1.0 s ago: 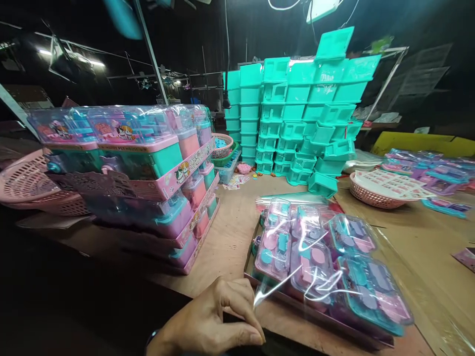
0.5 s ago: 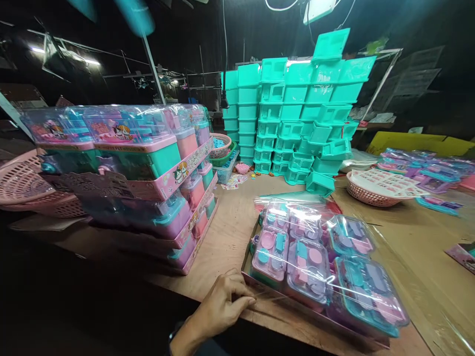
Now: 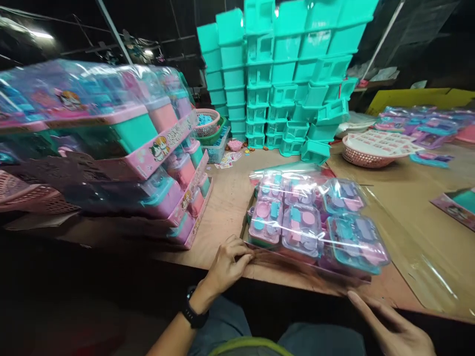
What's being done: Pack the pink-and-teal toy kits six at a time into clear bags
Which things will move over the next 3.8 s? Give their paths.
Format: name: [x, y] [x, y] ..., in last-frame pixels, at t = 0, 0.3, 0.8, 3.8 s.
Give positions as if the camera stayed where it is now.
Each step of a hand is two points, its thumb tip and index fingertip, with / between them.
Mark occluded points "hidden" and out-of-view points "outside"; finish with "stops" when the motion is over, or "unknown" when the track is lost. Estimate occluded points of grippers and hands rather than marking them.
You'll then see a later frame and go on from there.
clear plastic bag: [310, 227] [308, 228] [303, 225] [310, 213]
left hand: [251, 254]/[257, 260] [252, 252]/[257, 257] [248, 250]/[254, 256] [241, 234]/[242, 233]
right hand: [347, 301]/[349, 297] [348, 296]/[348, 292] [349, 289]/[346, 288] [391, 277]/[384, 264]

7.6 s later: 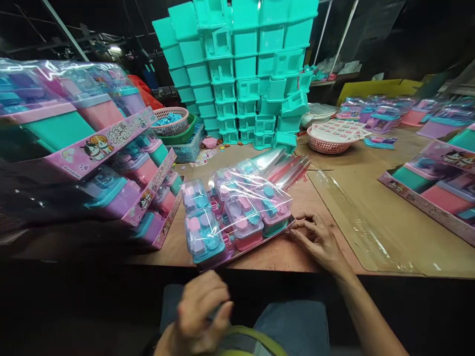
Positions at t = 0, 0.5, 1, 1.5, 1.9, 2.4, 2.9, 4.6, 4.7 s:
clear plastic bag: [241, 212] [243, 212] [244, 214] [245, 214] [245, 213] [246, 213] [246, 215] [260, 244] [259, 244]
left hand: [225, 294]/[231, 296] [258, 279]/[266, 269] [262, 285]/[264, 286] [279, 283]/[283, 276] [275, 280]/[281, 275] [207, 275]/[203, 278] [212, 264]/[212, 269] [226, 269]/[231, 268] [225, 271]/[232, 270]
right hand: [292, 230]/[289, 230] [300, 244]/[303, 251] [304, 247]/[308, 256] [296, 236]/[297, 240] [292, 232]/[293, 236] [302, 250]/[304, 251] [306, 261]/[312, 268] [309, 280]/[312, 288] [309, 280]/[312, 288]

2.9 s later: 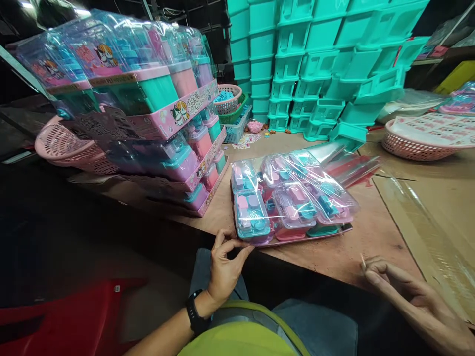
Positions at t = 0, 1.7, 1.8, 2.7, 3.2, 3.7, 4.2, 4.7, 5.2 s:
clear plastic bag: [294, 206] [306, 239] [305, 239] [296, 213] [292, 215] [294, 214] [295, 214] [295, 205] [293, 203]
left hand: [251, 243]/[250, 247] [268, 251]/[271, 252] [268, 254]/[271, 254] [246, 266]/[249, 255] [249, 257]/[246, 260] unknown
right hand: [366, 274]/[368, 283] [362, 293]/[362, 303] [362, 293]/[362, 303] [347, 276]/[348, 278] [347, 264]/[347, 270] unknown

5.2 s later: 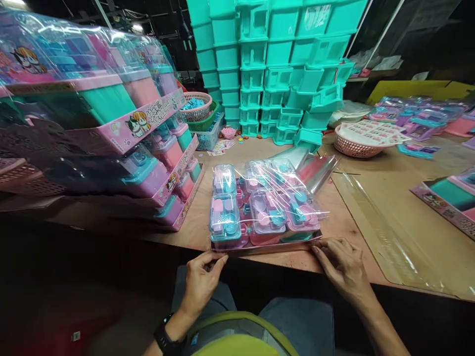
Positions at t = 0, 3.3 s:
tray of six pink-and-teal toy kits: [264, 210] [291, 223]
clear plastic bag: [267, 206] [292, 216]
left hand: [226, 256]/[228, 259] [263, 162]/[268, 166]
right hand: [313, 250]/[314, 247] [344, 221]/[328, 196]

